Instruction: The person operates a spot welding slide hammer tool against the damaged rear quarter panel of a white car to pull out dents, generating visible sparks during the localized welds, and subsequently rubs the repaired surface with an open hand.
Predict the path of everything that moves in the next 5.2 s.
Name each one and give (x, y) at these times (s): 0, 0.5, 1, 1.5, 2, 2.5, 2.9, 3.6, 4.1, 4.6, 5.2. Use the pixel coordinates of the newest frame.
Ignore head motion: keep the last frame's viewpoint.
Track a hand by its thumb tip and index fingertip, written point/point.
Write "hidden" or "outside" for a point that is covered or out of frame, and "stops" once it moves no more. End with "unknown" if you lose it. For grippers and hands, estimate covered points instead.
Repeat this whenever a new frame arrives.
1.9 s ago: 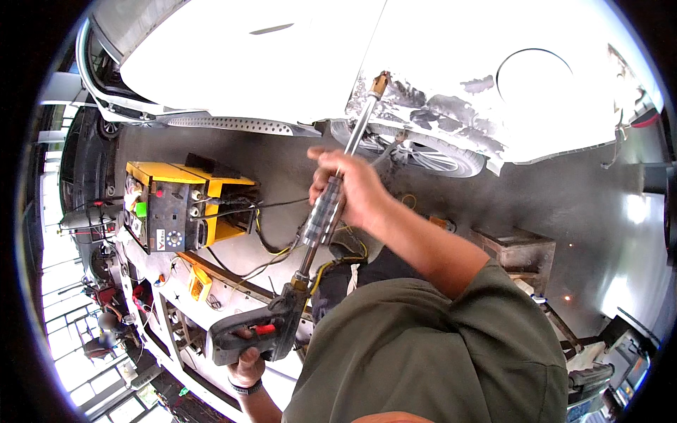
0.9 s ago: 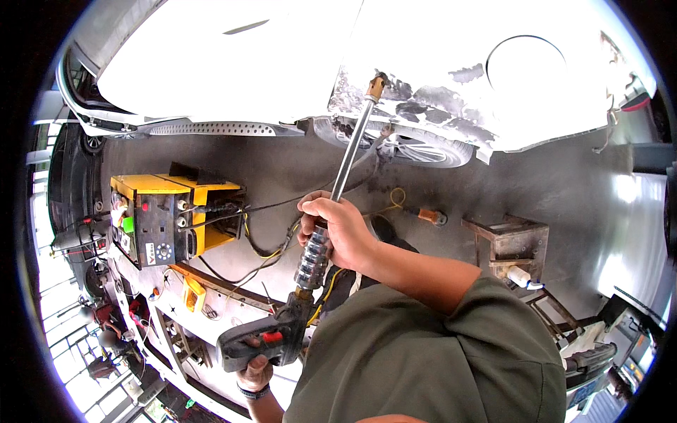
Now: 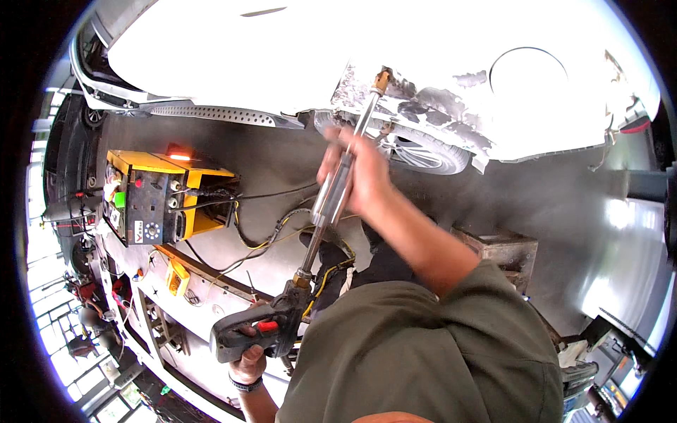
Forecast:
spot welding slide hammer gun: (317, 235) (316, 241) (313, 239) (312, 234) (302, 241) (305, 236) (308, 230) (298, 233) (295, 228) (277, 265) (370, 280)
left hand: (260, 352)/(250, 328) (257, 345)/(243, 320) (254, 344)/(241, 323) (249, 348)/(231, 320) (239, 344)/(223, 314) (243, 343)/(232, 318) (245, 347)/(230, 319) (240, 340)/(229, 315) (238, 340)/(223, 311) (211, 320)/(219, 288) (277, 168)/(288, 132)
right hand: (342, 134)/(327, 138) (312, 190)/(309, 197) (306, 190)/(301, 194) (342, 129)/(326, 130) (298, 193)/(297, 198) (301, 186)/(294, 187) (338, 120)/(328, 119) (291, 184)/(288, 186) (305, 139)/(297, 138) (278, 227)/(274, 226) (418, 279)/(404, 273)

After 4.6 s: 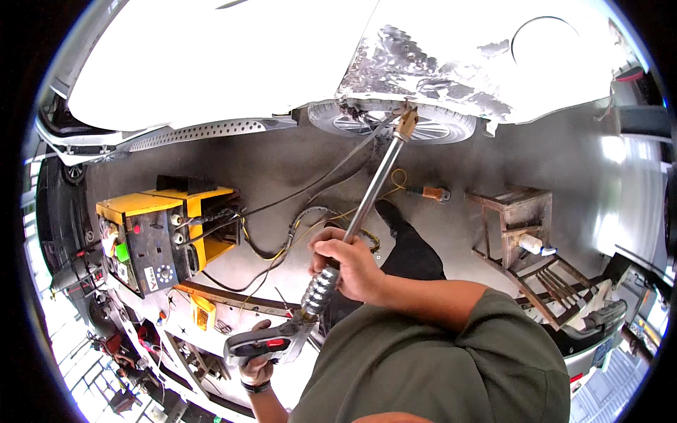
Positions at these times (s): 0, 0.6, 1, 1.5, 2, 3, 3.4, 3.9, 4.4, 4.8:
spot welding slide hammer gun: (324, 283) (412, 269) (435, 266) (429, 255) (386, 264) (389, 267) (409, 268) (423, 246) (373, 245) (407, 247)
left hand: (266, 361)/(261, 323) (302, 179)/(304, 134) (458, 17)/(501, 5) (458, 27)/(506, 24) (465, 49)/(505, 44) (489, 59)/(520, 42) (487, 110)/(514, 99) (339, 208)/(338, 205) (321, 281)/(300, 282) (376, 302)/(357, 305)
right hand: (318, 245)/(312, 245) (459, 255)/(443, 253) (473, 264)/(462, 259) (467, 254)/(455, 248) (427, 261)/(414, 256) (425, 259)/(412, 256) (446, 259)/(433, 257) (472, 216)/(453, 217) (378, 198)/(371, 211) (402, 202)/(401, 217)

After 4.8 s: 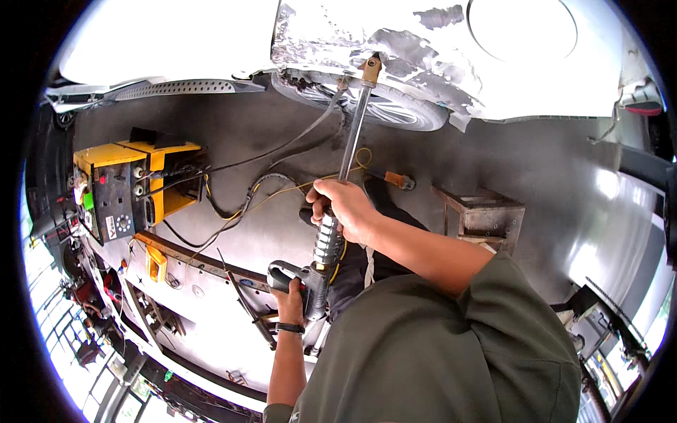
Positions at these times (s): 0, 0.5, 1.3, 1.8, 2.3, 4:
spot welding slide hammer gun: (330, 231) (331, 234) (335, 234) (339, 236) (338, 227) (335, 248)
left hand: (296, 280)/(281, 279) (300, 292)/(287, 296) (302, 295)/(292, 301) (308, 296)/(293, 301) (291, 311)/(287, 301) (297, 315)/(317, 312)
right hand: (319, 183)/(314, 198) (318, 189)/(314, 206) (323, 191)/(320, 210) (324, 192)/(321, 209) (349, 89)/(334, 102) (323, 204)/(315, 205)

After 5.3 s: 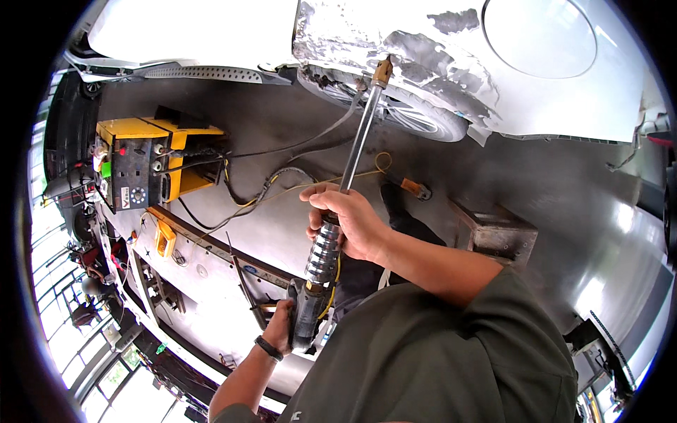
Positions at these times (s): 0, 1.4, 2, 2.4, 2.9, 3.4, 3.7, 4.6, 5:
spot welding slide hammer gun: (328, 237) (323, 239) (327, 245) (327, 232) (330, 231) (333, 253) (333, 246) (332, 236) (332, 262)
right hand: (315, 197)/(307, 199) (315, 192)/(306, 195) (318, 198)/(310, 205) (332, 161)/(322, 168) (336, 131)/(329, 144) (320, 215)/(319, 217) (317, 208)/(316, 211) (355, 101)/(343, 110) (319, 226)/(316, 228)

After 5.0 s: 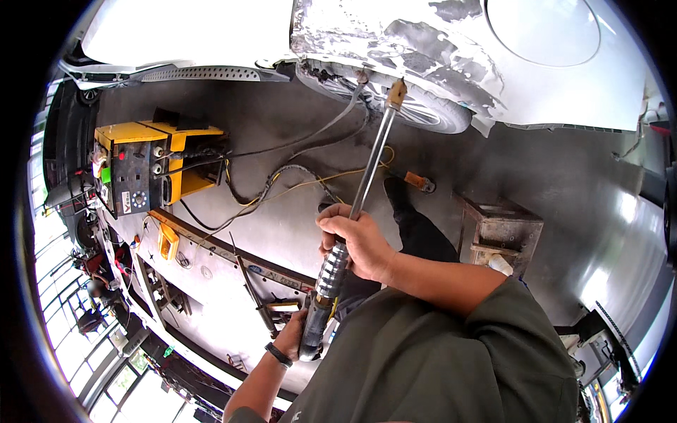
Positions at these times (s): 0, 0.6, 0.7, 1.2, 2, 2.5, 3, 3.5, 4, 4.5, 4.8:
spot welding slide hammer gun: (337, 258) (334, 231) (333, 235) (336, 261) (335, 233) (333, 238) (332, 231) (332, 230) (334, 227) (333, 238) (333, 233)
left hand: (308, 311)/(325, 318) (304, 293)/(326, 307) (303, 294)/(326, 308) (308, 305)/(327, 312) (302, 297)/(323, 308) (308, 299)/(324, 303) (310, 295)/(325, 305) (301, 291)/(326, 304) (302, 293)/(323, 305) (313, 296)/(329, 302) (314, 294)/(330, 301)
right hand: (324, 222)/(321, 224) (321, 175)/(313, 176) (332, 133)/(321, 136) (318, 225)/(316, 228) (346, 106)/(334, 111) (314, 204)/(313, 208) (325, 161)/(317, 164) (346, 98)/(344, 108) (344, 110)/(332, 113) (315, 203)/(315, 209) (315, 194)/(312, 198)

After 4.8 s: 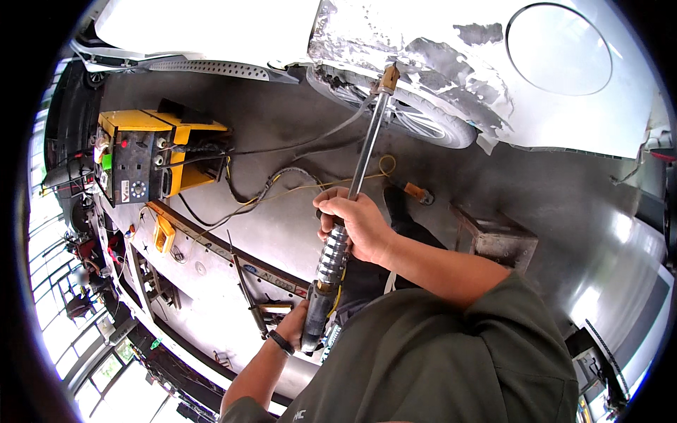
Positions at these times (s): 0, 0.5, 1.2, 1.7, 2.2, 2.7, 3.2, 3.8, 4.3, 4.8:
spot welding slide hammer gun: (336, 241) (337, 235) (337, 238) (336, 240) (343, 235) (339, 261) (362, 241) (355, 242) stops
left hand: (312, 300)/(327, 307) (306, 293)/(328, 307) (311, 296)/(326, 304) (307, 293)/(326, 305) (299, 298)/(325, 299) (295, 326)/(309, 320) (318, 331)/(317, 309) (311, 336)/(313, 310) (303, 334)/(310, 308) (306, 332)/(312, 306)
right hand: (323, 203)/(320, 205) (349, 120)/(346, 125) (323, 202)/(320, 205) (338, 153)/(335, 156) (358, 109)/(358, 118) (327, 228)/(326, 232) (352, 193)/(345, 209) (350, 192)/(342, 204) (352, 171)/(348, 174) (340, 204)/(341, 209)

